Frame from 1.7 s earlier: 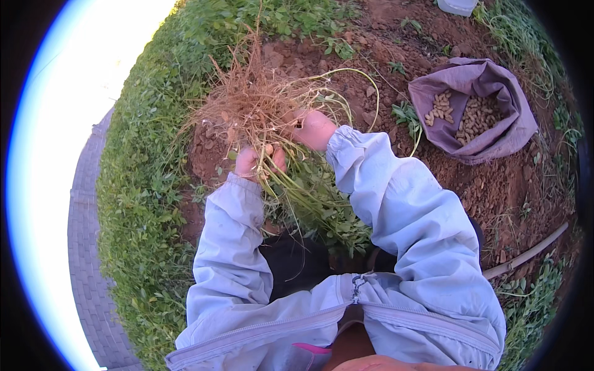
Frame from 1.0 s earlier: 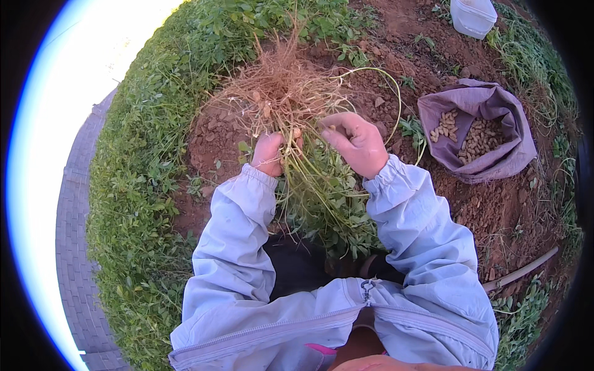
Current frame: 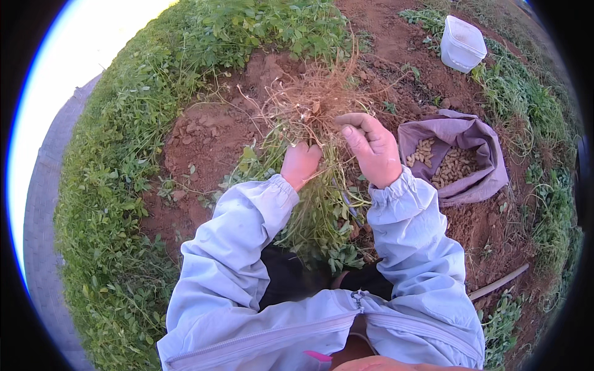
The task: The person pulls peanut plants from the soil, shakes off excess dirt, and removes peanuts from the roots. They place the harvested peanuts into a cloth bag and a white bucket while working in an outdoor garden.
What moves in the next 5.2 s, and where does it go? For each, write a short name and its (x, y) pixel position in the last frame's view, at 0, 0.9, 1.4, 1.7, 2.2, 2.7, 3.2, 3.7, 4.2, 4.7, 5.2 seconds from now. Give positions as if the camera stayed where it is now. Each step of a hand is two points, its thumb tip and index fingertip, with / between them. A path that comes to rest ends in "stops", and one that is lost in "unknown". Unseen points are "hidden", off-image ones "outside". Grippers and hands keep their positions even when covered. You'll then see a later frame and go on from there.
uprooted peanut plant: (311, 153) (329, 156) (281, 118) (297, 152) (273, 177) (265, 172) (272, 181) (283, 184) (306, 161) (332, 151) (404, 161)
left hand: (315, 157)/(313, 156) (324, 158)/(323, 155) (241, 101)/(259, 59) (208, 114)/(212, 79) (219, 228)/(200, 176) (192, 172)/(204, 162) (229, 164)/(233, 156) (252, 142)/(246, 125) (284, 63)/(258, 76) (342, 90)/(323, 63) (365, 191)/(356, 133)
right hand: (346, 130)/(340, 116) (417, 128)/(406, 121) (376, 125)/(407, 77) (302, 176)/(303, 152) (273, 205)/(278, 178) (286, 223)/(283, 215) (264, 174)/(270, 160) (276, 139)/(279, 126) (336, 103)/(335, 81) (369, 121)/(365, 110) (400, 129)/(395, 121)

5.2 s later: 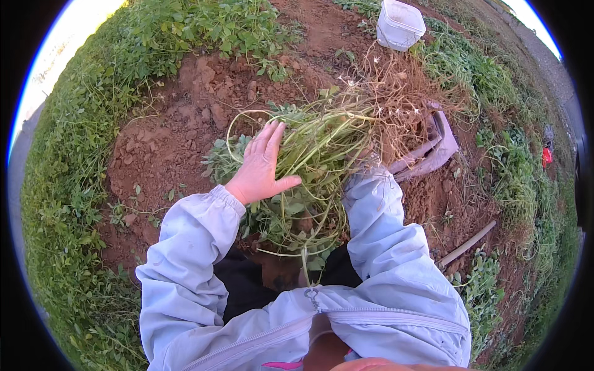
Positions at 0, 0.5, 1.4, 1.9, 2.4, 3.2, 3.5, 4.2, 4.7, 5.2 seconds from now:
uprooted peanut plant: (334, 144) (277, 134) (118, 191) (181, 213) (191, 211) (184, 202) (131, 201) (99, 232) (95, 275) (103, 236)
metal hand rake: hidden hidden (282, 185) (275, 177) (259, 134) (267, 157) (256, 152) (263, 155) stops
left hand: (298, 182)/(279, 124) (261, 175)/(257, 161) (110, 215)/(95, 200) (210, 223)/(192, 208) (217, 227)/(197, 210) (191, 221)/(179, 210) (122, 231)/(128, 221) (108, 231)/(116, 219) (83, 293)/(91, 290) (96, 260)/(96, 261)
right hand: (325, 113)/(320, 105) (292, 121)/(293, 112) (305, 209)/(310, 204) (290, 192)/(294, 197) (262, 156)/(253, 167) (272, 179)/(266, 193) (236, 172)/(237, 166) (121, 193)/(118, 190) (210, 179)/(212, 178) (199, 193)/(203, 171)

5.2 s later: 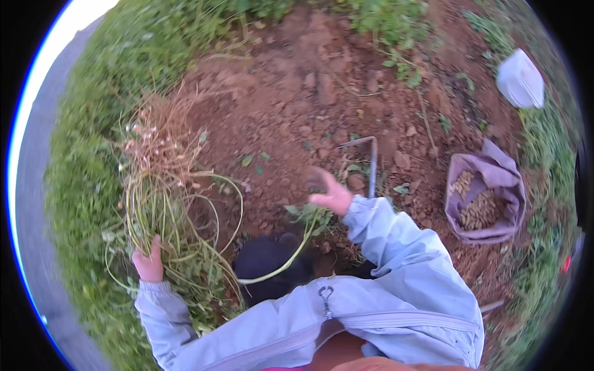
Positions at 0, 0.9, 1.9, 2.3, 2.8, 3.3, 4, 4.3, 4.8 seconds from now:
metal hand rake: (373, 167) (373, 167) (374, 174) (333, 127) (269, 128) (242, 33) (235, 56) (245, 105) (226, 92)
left hand: (154, 238)/(152, 235) (321, 143)/(322, 118) (237, 202)/(223, 197) (211, 191)/(200, 197) stops

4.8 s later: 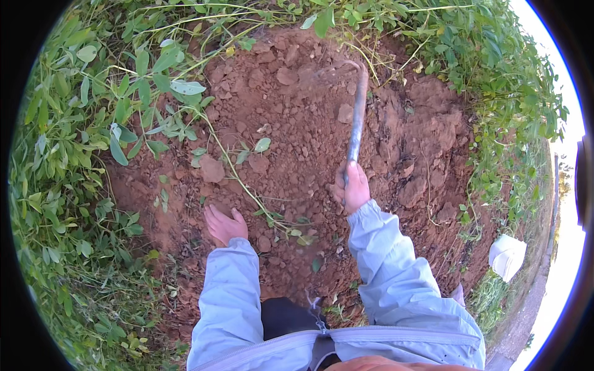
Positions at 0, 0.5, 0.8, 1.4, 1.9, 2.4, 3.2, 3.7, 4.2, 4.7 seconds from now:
metal hand rake: (357, 116) (313, 135) (320, 76) (298, 87) (294, 61) (280, 89) (313, 72) (367, 141) (370, 153) (370, 153)
peanut pod: hidden hidden hidden hidden hidden hidden (279, 117) (279, 117) (281, 115) (324, 205)
right hand: (352, 154)/(341, 163) (324, 168)/(318, 180) (306, 118)/(297, 129) (303, 123)/(298, 138) (300, 107)/(290, 125) (289, 114)/(292, 133) (322, 116)/(313, 136) (365, 173)/(352, 186) (287, 123)/(287, 115) (330, 209)/(330, 205)

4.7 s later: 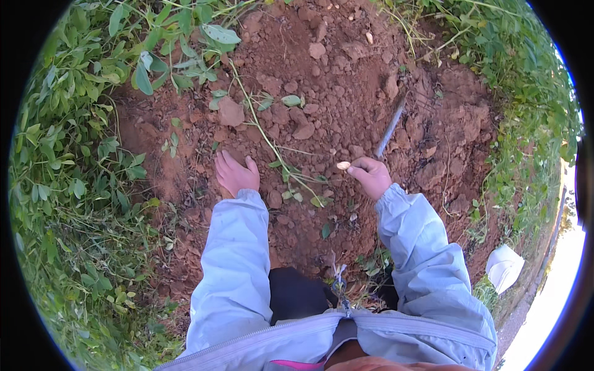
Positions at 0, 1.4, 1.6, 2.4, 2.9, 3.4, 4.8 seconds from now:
metal hand rake: (393, 125) (393, 125) (393, 125) (393, 125) (404, 133) (355, 27) (367, 169)
peanut pod: (343, 165) (394, 280) (403, 278) hidden hidden hidden hidden
left hand: (248, 157)/(223, 150) (382, 300)/(375, 275) (413, 283)/(400, 280) (332, 184)/(333, 183) (255, 34)/(256, 43) outside (261, 39)/(262, 44)
right hand: (350, 170)/(349, 167) (405, 275)/(394, 270) (411, 277)/(402, 273) (385, 150)/(381, 151) (397, 160)/(397, 159) (348, 81)/(357, 76) (369, 207)/(376, 212)

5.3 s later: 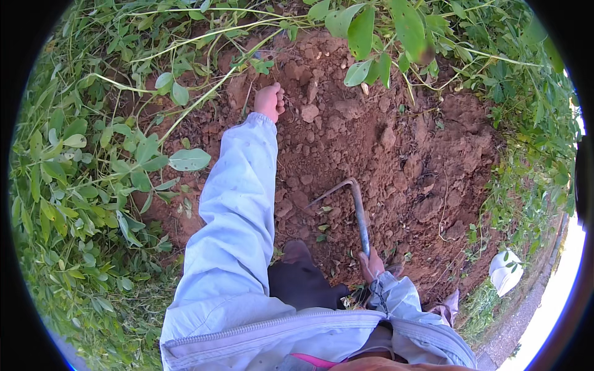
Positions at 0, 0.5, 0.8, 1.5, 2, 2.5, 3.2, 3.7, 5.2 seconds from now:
metal hand rake: (360, 215) (358, 214) (353, 192) (353, 192) (356, 207) (344, 138) (391, 176) (391, 208) (390, 174)
peanut pod with stalk: (280, 91) (302, 138) (345, 207) (340, 219) (271, 196) hidden hidden hidden (291, 161)
left hand: (277, 82)/(279, 91) (296, 128)/(300, 137) (346, 227)/(344, 222) (342, 224)/(343, 230) (268, 184)/(270, 185) (294, 205)/(290, 203) (283, 168)/(275, 166) (275, 167)/(274, 168) (291, 167)/(283, 166)
right hand: (360, 252)/(367, 253) (358, 247)/(367, 239) (356, 207)/(340, 204) (346, 237)/(349, 235) (357, 237)/(366, 228) (350, 202)/(352, 185) (401, 222)/(396, 220) (393, 236)/(393, 236) (389, 199)/(377, 202)

